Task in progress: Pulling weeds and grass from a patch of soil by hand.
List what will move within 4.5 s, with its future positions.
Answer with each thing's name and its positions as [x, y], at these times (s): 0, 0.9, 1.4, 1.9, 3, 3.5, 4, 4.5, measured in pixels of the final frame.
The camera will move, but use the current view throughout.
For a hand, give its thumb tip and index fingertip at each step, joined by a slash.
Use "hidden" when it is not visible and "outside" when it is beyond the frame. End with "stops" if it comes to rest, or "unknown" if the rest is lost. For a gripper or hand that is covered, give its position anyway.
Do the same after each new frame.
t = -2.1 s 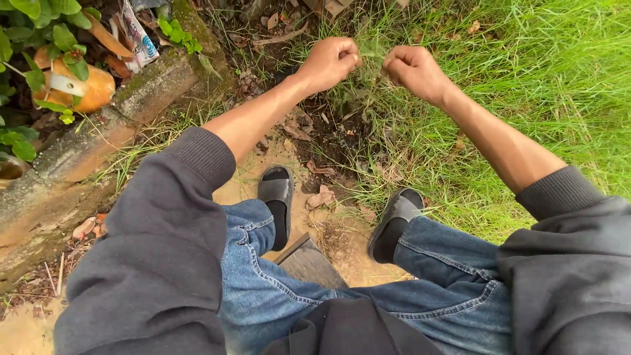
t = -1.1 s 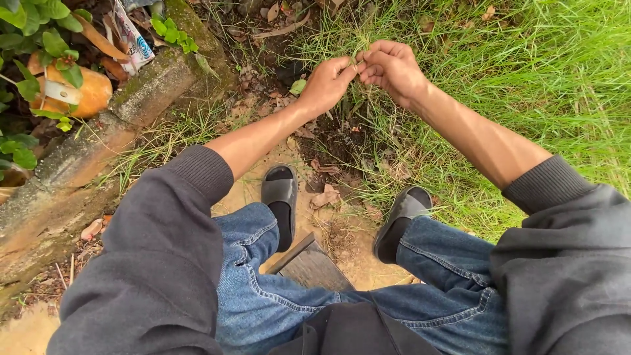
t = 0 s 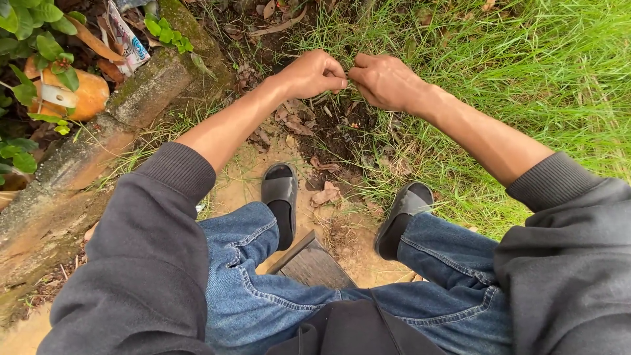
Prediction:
small tuft of thin grass blades: [348, 81] [332, 77] [246, 86] hidden hidden hidden hidden hidden
left hand: [347, 86]/[344, 92] [332, 73]/[334, 74] [247, 83]/[252, 85] [137, 126]/[140, 136] [250, 99]/[251, 105] [314, 129]/[306, 134] [342, 111]/[337, 104] [346, 117]/[340, 104]
right hand: [360, 79]/[364, 88] [339, 82]/[331, 85] [251, 85]/[249, 88] [153, 112]/[150, 113] [303, 98]/[299, 103] [378, 111]/[375, 117] [397, 122]/[396, 123] [404, 118]/[400, 117]

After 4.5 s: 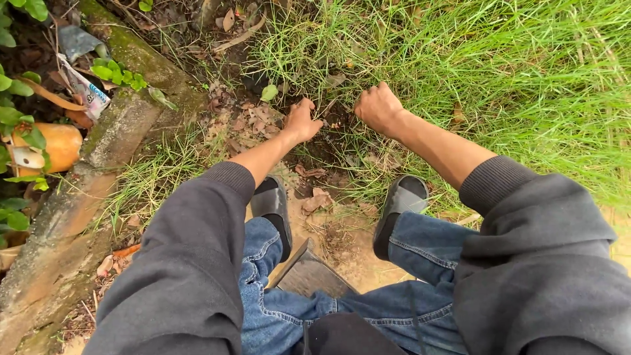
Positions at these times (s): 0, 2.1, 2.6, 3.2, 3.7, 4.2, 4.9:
left hand: [320, 122]/[313, 109] [321, 67]/[326, 67] [320, 98]/[320, 107] [322, 109]/[311, 94] [317, 108]/[319, 111] [316, 98]/[321, 101] [308, 112]/[315, 118]
right hand: [378, 115]/[374, 114] [369, 25]/[368, 37] [397, 8]/[395, 3] [363, 88]/[366, 82] [343, 99]/[336, 100] [320, 107]/[315, 114] [332, 107]/[324, 99]

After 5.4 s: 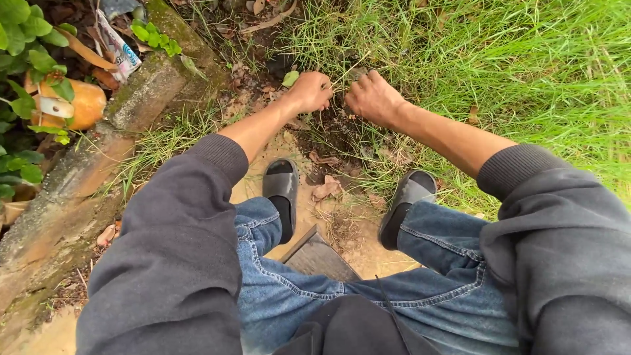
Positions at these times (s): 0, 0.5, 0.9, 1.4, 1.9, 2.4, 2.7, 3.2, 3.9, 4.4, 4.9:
bunch of green grass with long pale stems: [341, 83] [343, 82] [342, 84] [339, 84] [348, 81] [364, 90] [347, 56] [345, 66] [348, 71] [345, 77] [344, 66]
left hand: [330, 92]/[330, 98] [330, 97]/[332, 102] [326, 99]/[328, 106] [323, 105]/[326, 99] [337, 91]/[342, 84] [357, 106]/[364, 93] [349, 79]/[352, 72] [337, 79]/[341, 81] [338, 84]/[337, 93] [340, 81]/[344, 90] [333, 68]/[336, 73]
right hand: [367, 104]/[361, 102] [362, 114]/[363, 105] [357, 118]/[355, 108] [349, 101]/[348, 102] [348, 98]/[354, 99] [365, 97]/[373, 101] [350, 75]/[355, 82] [351, 81]/[350, 80] [379, 95]/[377, 95] [350, 92]/[353, 91] [365, 76]/[362, 77]

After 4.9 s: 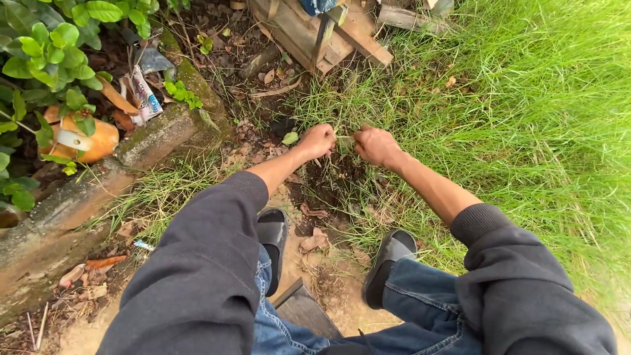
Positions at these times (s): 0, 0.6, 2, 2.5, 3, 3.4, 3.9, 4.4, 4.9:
bunch of green grass with long pale stems: [342, 137] [318, 119] [315, 103] [330, 106] [350, 130] [331, 125] [297, 102] [313, 129] [284, 127]
left hand: [333, 137]/[335, 141] [310, 134]/[313, 128] [315, 115]/[320, 117] [329, 122]/[334, 124] [353, 145]/[353, 160] [333, 140]/[337, 145] [299, 115]/[307, 123] [311, 143]/[315, 152] [285, 137]/[292, 149]
right hand: [360, 147]/[357, 147] [359, 147]/[357, 146] [349, 98]/[344, 102] [364, 112]/[358, 117] [345, 150]/[342, 153] [335, 159]/[330, 161] [345, 180]/[341, 184] [358, 181]/[358, 179] [281, 154]/[279, 156]

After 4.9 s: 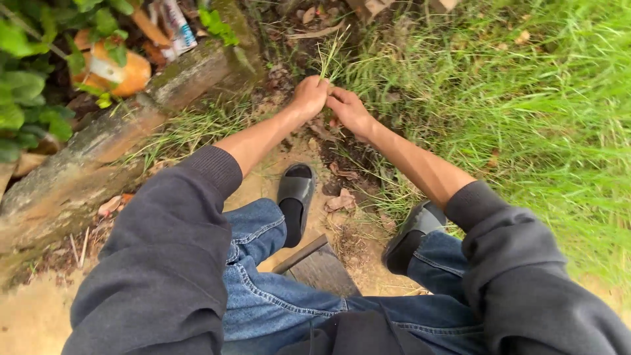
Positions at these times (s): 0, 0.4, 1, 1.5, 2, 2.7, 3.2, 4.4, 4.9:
bunch of green grass with long pale stems: [325, 68] [254, 84] [258, 111] [267, 109] [240, 77] hidden hidden hidden hidden
left hand: [324, 80]/[329, 95] [257, 97]/[265, 110] [262, 123]/[266, 126] [268, 112]/[264, 127] [235, 81]/[236, 95] [277, 85]/[277, 55] [363, 91]/[363, 77] [404, 90]/[407, 84] [416, 167]/[418, 154]
right hand: [321, 98]/[317, 100] [261, 120]/[264, 124] [269, 122]/[262, 114] [264, 115]/[267, 118] [244, 92]/[242, 103] [324, 93]/[319, 85] [446, 137]/[442, 131] [459, 95]/[460, 95] [433, 127]/[433, 121]

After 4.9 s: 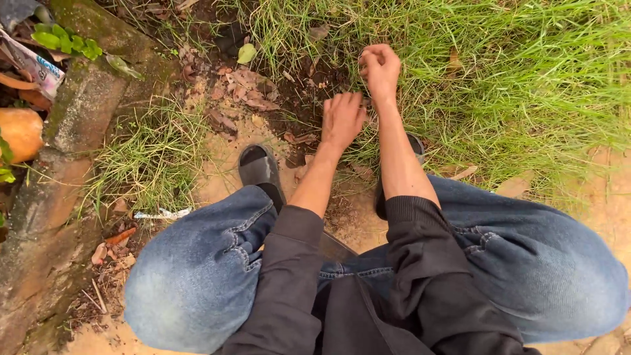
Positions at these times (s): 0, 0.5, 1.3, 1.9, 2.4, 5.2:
left hand: [365, 108]/[363, 92] [274, 74]/[277, 67] [204, 16]/[203, 17] [189, 25]/[189, 17] [165, 9]/[153, 22] [242, 33]/[238, 3]
right hand: [367, 54]/[365, 47] [311, 50]/[303, 49] unknown

